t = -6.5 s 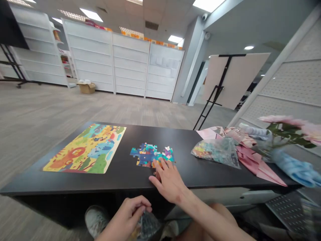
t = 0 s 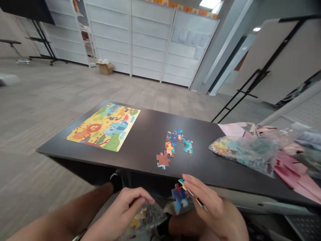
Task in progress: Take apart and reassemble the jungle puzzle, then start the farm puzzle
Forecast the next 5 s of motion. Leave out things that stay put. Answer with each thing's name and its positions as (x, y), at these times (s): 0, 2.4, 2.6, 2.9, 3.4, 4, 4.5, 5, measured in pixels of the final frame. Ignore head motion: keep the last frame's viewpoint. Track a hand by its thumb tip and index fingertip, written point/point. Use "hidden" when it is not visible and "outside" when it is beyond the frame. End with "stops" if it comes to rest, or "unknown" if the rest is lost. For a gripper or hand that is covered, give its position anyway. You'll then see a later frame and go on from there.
clear zip bag of puzzle pieces: (146, 218) hidden (145, 202) (154, 217) (146, 190) (167, 154) (157, 150) (156, 143)
blue and orange puzzle section: (175, 144) (175, 144) (175, 144) (175, 144) (179, 145) (181, 150) (182, 152) (189, 151)
small clump of blue puzzle pieces: (181, 194) hidden (154, 191) (155, 211) hidden hidden hidden hidden

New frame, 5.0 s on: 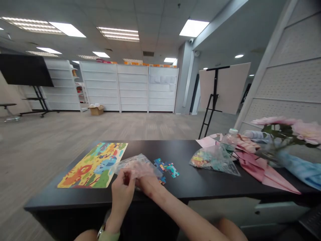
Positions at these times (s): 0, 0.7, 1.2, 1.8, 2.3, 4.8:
clear zip bag of puzzle pieces: (139, 169) (137, 176) stops
blue and orange puzzle section: (167, 169) (169, 187) (178, 184) (179, 183) (179, 192) (145, 205)
left hand: (135, 176)/(133, 178) (165, 221)/(171, 213) (168, 201)/(180, 191) (171, 187)/(176, 181) (172, 201)/(175, 198) (137, 218)/(138, 207)
right hand: (132, 176)/(129, 182) (172, 188)/(166, 177) (193, 197)/(183, 191) (190, 186)/(184, 189) (192, 202)/(183, 196) (149, 206)/(148, 200)

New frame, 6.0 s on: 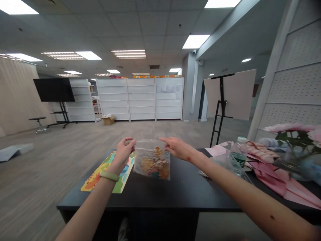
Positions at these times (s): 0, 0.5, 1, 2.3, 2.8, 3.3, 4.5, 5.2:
yellow jungle animal puzzle: (106, 171) (106, 171) (106, 171) (128, 170) (155, 171) (142, 161) (150, 167) (150, 163)
clear zip bag of puzzle pieces: (152, 160) (161, 166) (158, 163) (245, 151) stops
left hand: (138, 141)/(134, 140) (144, 156)/(142, 150) (158, 173)/(145, 159) (137, 182)/(134, 178) (161, 192)/(163, 176) (157, 181)/(153, 166) (167, 193)/(171, 188) (176, 194)/(173, 177)
right hand: (168, 150)/(159, 141) (173, 158)/(170, 151) (164, 178)/(168, 167) (269, 171)/(277, 168) (171, 198)/(168, 178) (163, 173)/(164, 176) (170, 163)/(169, 156) (171, 157)/(169, 156)

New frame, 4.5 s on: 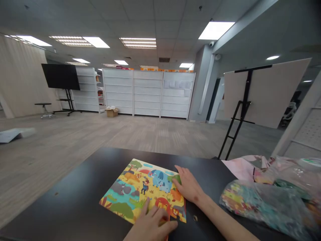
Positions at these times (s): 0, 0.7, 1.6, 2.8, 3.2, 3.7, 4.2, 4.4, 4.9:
yellow jungle animal puzzle: (146, 189) (146, 189) (141, 193) (141, 196) (140, 196) (138, 193) (141, 196) stops
green jungle puzzle pieces: (176, 179) (179, 177) (171, 184) (175, 176) (171, 196) (165, 194) stops
light blue jungle puzzle edge piece: hidden hidden hidden hidden hidden (169, 180) (174, 175) (173, 179) (177, 180)
left hand: (169, 232)/(176, 223) outside/(179, 206) (159, 186)/(159, 175) (155, 197)/(154, 178) (144, 203)/(147, 180) (161, 208)/(162, 185) (166, 218)/(167, 193) (167, 216)/(165, 194) (168, 214)/(165, 192)
right hand: (175, 179)/(174, 167) (178, 171)/(175, 169) (171, 171)/(171, 172) (172, 178)/(170, 175) (165, 204)/(162, 203) (174, 179)/(171, 172) (173, 176)/(171, 169) (171, 171)/(172, 169) (175, 170)/(176, 168)

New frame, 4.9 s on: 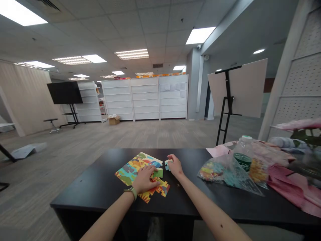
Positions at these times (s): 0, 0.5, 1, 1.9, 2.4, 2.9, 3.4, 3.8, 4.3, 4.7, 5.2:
yellow jungle animal puzzle: (141, 173) (154, 172) (154, 171) (155, 171) (155, 172) (155, 171) (155, 171) (154, 170) (158, 166) (159, 165) (160, 166)
light blue jungle puzzle edge piece: (168, 165) hidden hidden hidden hidden hidden hidden (176, 159) stops
yellow and teal jungle puzzle pieces: hidden hidden hidden (144, 156) (143, 156) (144, 157) (142, 155) (142, 152) (140, 167) (139, 164) (142, 161)
left hand: (160, 184)/(159, 172) (153, 163)/(153, 152) (148, 163)/(143, 151) (146, 154)/(145, 152) (144, 156)/(144, 153) (145, 152)/(145, 153) (145, 156)/(142, 153) (144, 152)/(142, 150) (143, 175)/(145, 162) (144, 170)/(142, 163) (148, 163)/(145, 159)
right hand: (166, 158)/(167, 157) (166, 163)/(164, 160) (165, 161)/(164, 160) (162, 171)/(161, 164) (164, 171)/(162, 164) (170, 169)/(162, 166) (167, 162)/(163, 161) (162, 165)/(158, 165) (152, 177)/(151, 169) (155, 178)/(153, 170) (156, 179)/(153, 170)

